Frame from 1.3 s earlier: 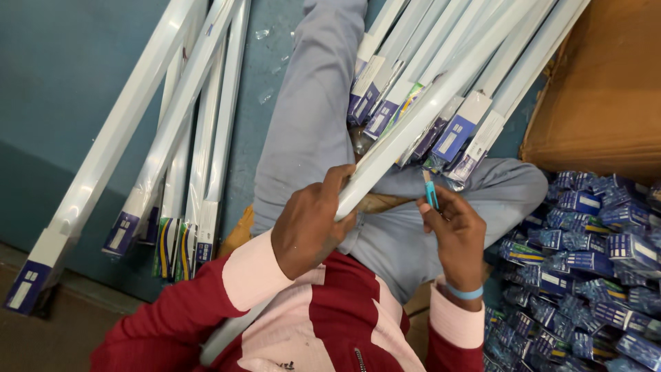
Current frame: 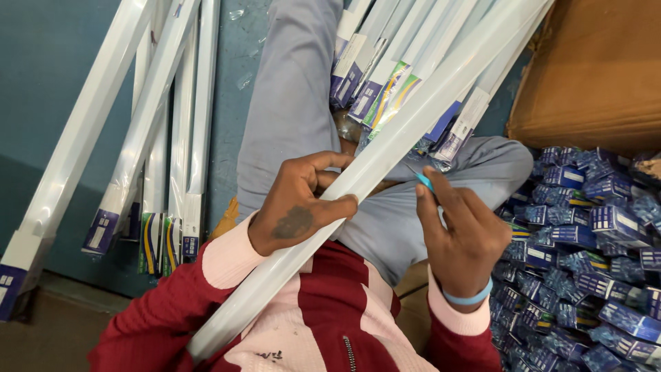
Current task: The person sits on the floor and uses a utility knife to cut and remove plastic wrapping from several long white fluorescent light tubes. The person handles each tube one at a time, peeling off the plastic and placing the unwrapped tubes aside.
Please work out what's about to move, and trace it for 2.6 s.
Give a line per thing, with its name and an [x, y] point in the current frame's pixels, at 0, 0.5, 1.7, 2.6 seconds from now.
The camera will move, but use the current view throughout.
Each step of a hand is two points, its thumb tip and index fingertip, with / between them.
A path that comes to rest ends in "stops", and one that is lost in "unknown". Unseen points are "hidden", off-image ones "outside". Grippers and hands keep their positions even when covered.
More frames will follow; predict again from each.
small blue utility knife: [426, 183] [426, 176] [408, 186] [414, 180]
left hand: [353, 204]/[360, 166] [357, 209]/[362, 167] [359, 207]/[369, 170] [360, 211]/[372, 177]
right hand: [421, 187]/[430, 171] [424, 177]/[432, 161] [424, 188]/[392, 173] [425, 182]/[400, 166]

